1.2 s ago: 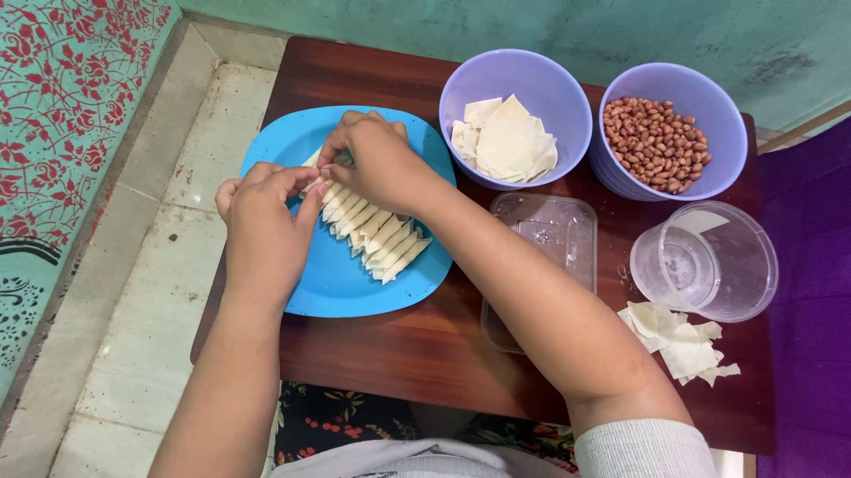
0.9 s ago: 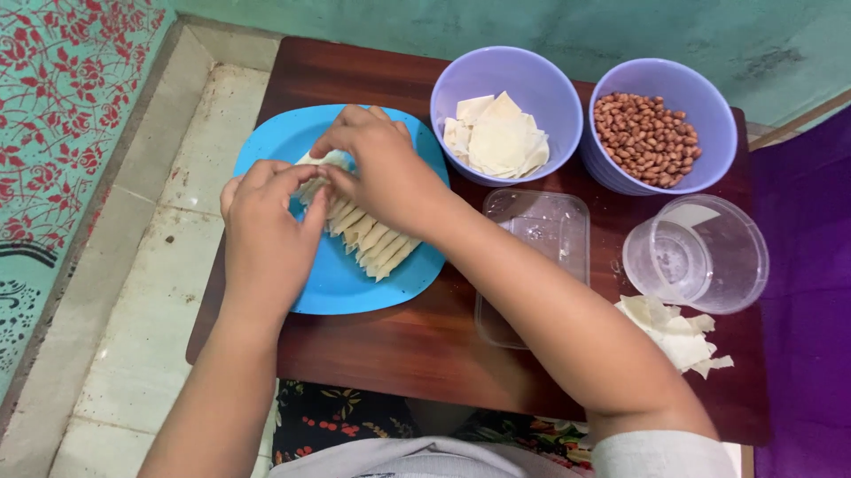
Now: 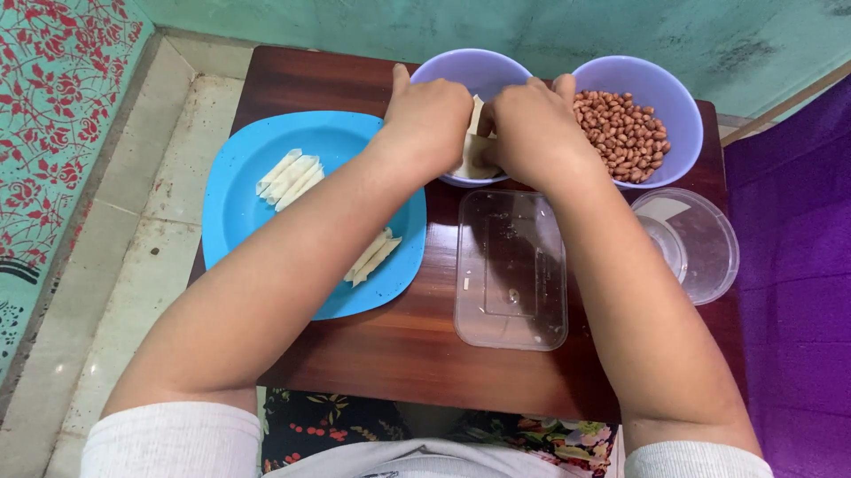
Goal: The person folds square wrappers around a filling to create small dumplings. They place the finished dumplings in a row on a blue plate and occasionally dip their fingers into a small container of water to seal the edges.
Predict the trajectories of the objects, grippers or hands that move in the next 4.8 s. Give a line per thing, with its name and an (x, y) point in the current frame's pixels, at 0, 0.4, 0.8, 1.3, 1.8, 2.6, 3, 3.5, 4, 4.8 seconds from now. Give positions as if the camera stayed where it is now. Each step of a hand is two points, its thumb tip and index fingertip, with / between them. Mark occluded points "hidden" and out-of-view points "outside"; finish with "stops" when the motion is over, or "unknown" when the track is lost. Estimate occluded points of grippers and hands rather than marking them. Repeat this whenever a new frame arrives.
thin square dough wrapper: (475, 139) (472, 142) (480, 122) (505, 135) (496, 144) (529, 138) (562, 155) (500, 281) (512, 273) (516, 269)
thin square dough wrapper: hidden hidden hidden hidden hidden (507, 144) (470, 133) stops
left hand: (436, 132)/(441, 137) (450, 135)/(453, 132) (460, 138)/(474, 95) (488, 165)/(489, 90) (500, 156)/(498, 86) (487, 143)/(519, 95) (450, 113)/(464, 106) (492, 268)/(497, 247) (490, 298)/(492, 282) (515, 315)/(517, 293)
right hand: (485, 158)/(494, 151) (486, 153)/(492, 143) (500, 141)/(496, 100) (516, 166)/(517, 113) (502, 165)/(487, 141) (548, 137)/(533, 129) (594, 139)/(576, 138) (515, 295)/(508, 266) (535, 314)/(527, 292) (531, 323)/(529, 295)

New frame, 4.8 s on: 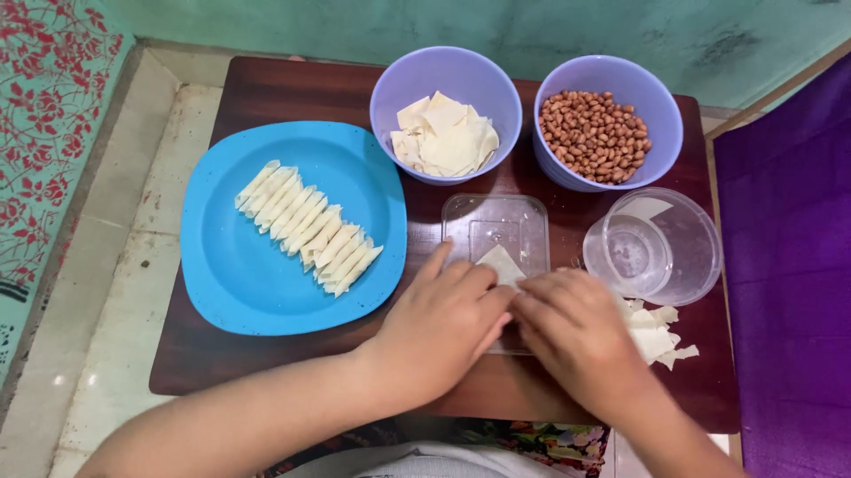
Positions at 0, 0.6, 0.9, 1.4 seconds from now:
thin square dough wrapper: (500, 268) (501, 289) stops
left hand: (502, 313)/(504, 291) (581, 118)/(573, 130) (587, 117)/(580, 131) (599, 139)/(598, 128)
right hand: (519, 320)/(516, 293) (600, 160)/(589, 154) (587, 151)/(595, 148) (625, 126)/(638, 118)

